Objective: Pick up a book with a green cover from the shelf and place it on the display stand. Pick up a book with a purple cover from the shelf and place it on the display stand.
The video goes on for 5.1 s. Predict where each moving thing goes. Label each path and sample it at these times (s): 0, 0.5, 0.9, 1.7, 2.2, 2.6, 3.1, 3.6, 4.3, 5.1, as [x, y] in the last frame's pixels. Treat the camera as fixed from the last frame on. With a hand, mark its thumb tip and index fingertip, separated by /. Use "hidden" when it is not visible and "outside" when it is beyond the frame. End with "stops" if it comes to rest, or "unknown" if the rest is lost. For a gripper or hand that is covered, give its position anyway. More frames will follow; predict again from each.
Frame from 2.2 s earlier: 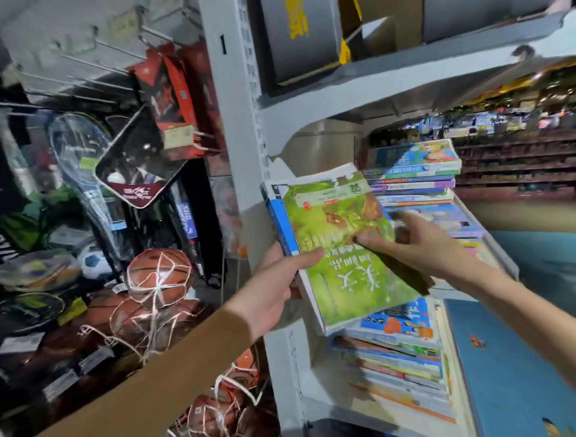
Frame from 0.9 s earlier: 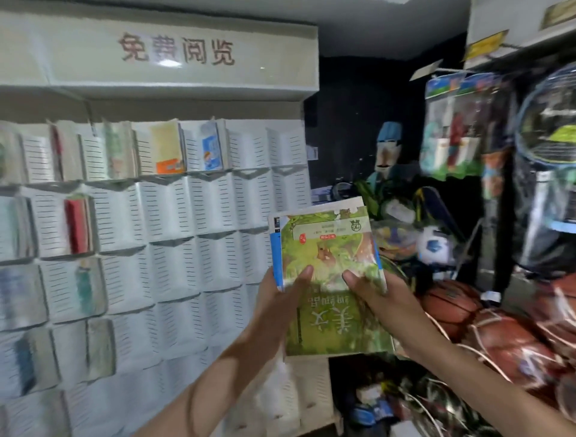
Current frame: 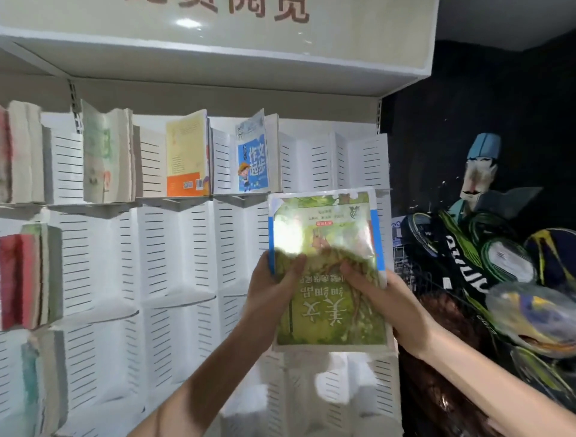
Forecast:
green-covered book bundle: [328, 270] [335, 198] [331, 144] [318, 157] [320, 157] [322, 155] [312, 158] [314, 155] hidden hidden
left hand: [304, 257]/[299, 257] [318, 194]/[319, 194] [322, 157]/[306, 145] [319, 187]/[314, 144] [319, 185]/[314, 144] [325, 187]/[316, 155] [344, 217]/[338, 209] [322, 194]/[308, 193] outside unknown
right hand: [345, 270]/[334, 265] [344, 199]/[341, 195] [336, 146]/[342, 141] [322, 160]/[336, 143] [323, 164]/[336, 146] [328, 176]/[344, 155] [374, 213]/[380, 204] [433, 249]/[436, 237] unknown

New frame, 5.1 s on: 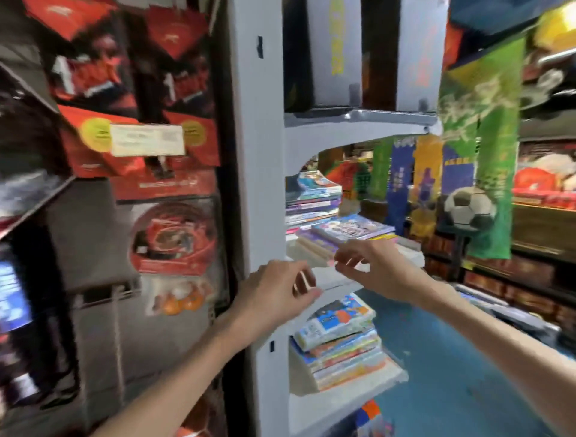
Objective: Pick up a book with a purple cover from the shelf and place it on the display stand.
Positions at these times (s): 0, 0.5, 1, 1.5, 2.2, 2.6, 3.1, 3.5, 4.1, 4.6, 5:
purple-covered book bundle: [351, 232] [351, 232] [343, 227] [346, 237] outside hidden hidden hidden hidden hidden hidden
left hand: [323, 290]/[311, 286] [361, 252]/[353, 229] [355, 227]/[350, 217] [371, 209]/[369, 234] outside unknown
right hand: [338, 267]/[337, 264] [384, 246]/[381, 223] [370, 233]/[360, 219] [386, 233]/[373, 225] outside/[325, 436] unknown

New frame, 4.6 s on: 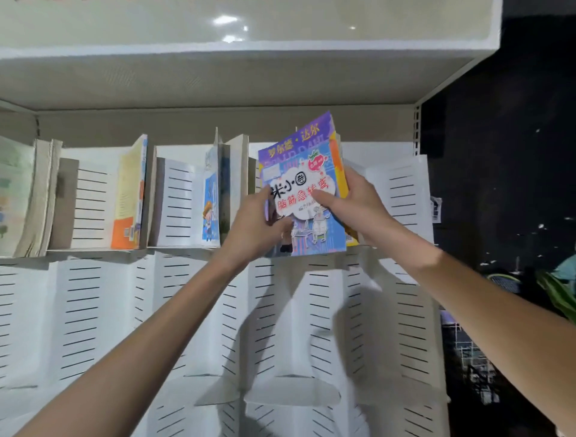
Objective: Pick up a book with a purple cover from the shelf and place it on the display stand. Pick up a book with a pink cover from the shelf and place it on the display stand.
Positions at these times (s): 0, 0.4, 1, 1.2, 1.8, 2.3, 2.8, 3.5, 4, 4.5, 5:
purple-covered book bundle: [304, 187] [323, 185] [308, 192] stops
left hand: [290, 220]/[284, 193] [322, 230]/[308, 189] [304, 238]/[298, 192] [308, 239]/[298, 197] [340, 276]/[328, 262] unknown
right hand: [313, 190]/[319, 173] [333, 188]/[348, 176] [314, 198]/[344, 175] [316, 213]/[342, 188] [395, 276]/[402, 246] unknown

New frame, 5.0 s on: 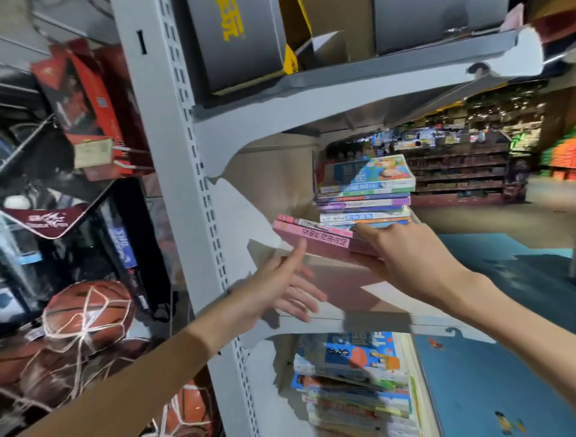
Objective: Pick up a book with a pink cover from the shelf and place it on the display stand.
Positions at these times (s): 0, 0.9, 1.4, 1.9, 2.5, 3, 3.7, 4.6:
pink-covered book bundle: [328, 238] outside hidden hidden outside outside outside outside
left hand: [308, 238]/[308, 273] outside outside unknown
right hand: [349, 251]/[361, 239] outside outside outside outside outside outside outside

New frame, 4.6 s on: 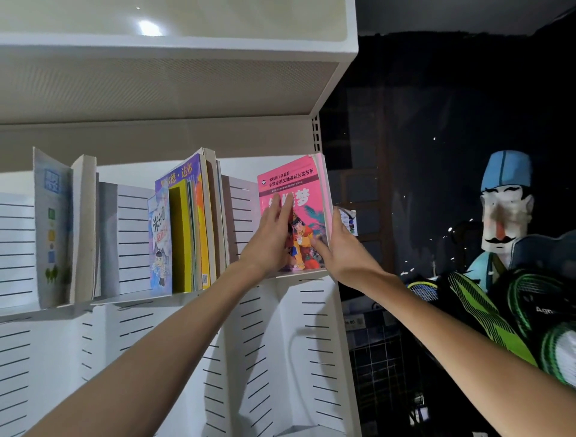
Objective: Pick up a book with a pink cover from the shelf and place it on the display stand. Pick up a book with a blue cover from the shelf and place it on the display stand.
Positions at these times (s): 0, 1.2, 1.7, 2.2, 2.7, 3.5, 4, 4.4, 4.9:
pink-covered book bundle: [296, 214] [291, 225] stops

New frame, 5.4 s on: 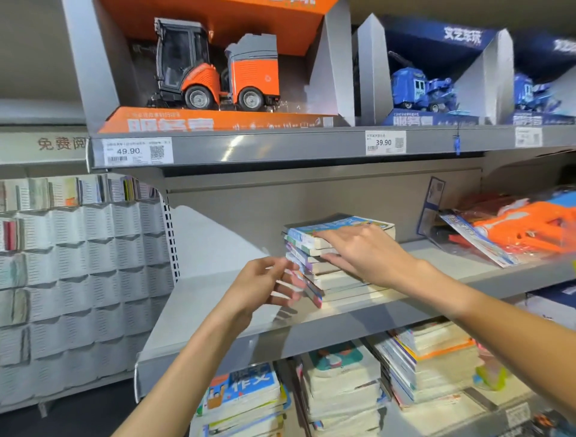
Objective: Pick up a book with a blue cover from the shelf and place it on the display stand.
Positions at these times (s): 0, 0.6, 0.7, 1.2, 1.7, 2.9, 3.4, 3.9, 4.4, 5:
blue-covered book bundle: [340, 232] [322, 262] [325, 266] [246, 362] outside [2, 338] [43, 291] [68, 269] [56, 263] [37, 241]
left hand: [283, 259]/[293, 274] [308, 264]/[311, 258] [306, 270]/[305, 262] [205, 379]/[208, 347] outside outside [19, 295]/[20, 291] [54, 271]/[53, 269] [44, 264]/[42, 263] [22, 244]/[23, 241]
right hand: [325, 255]/[324, 235] [344, 266]/[348, 250] [360, 266]/[369, 248] [281, 393]/[277, 372] outside [9, 333]/[17, 327] [46, 284]/[51, 281] [74, 262]/[77, 263] [65, 258]/[65, 258] [41, 239]/[43, 242]

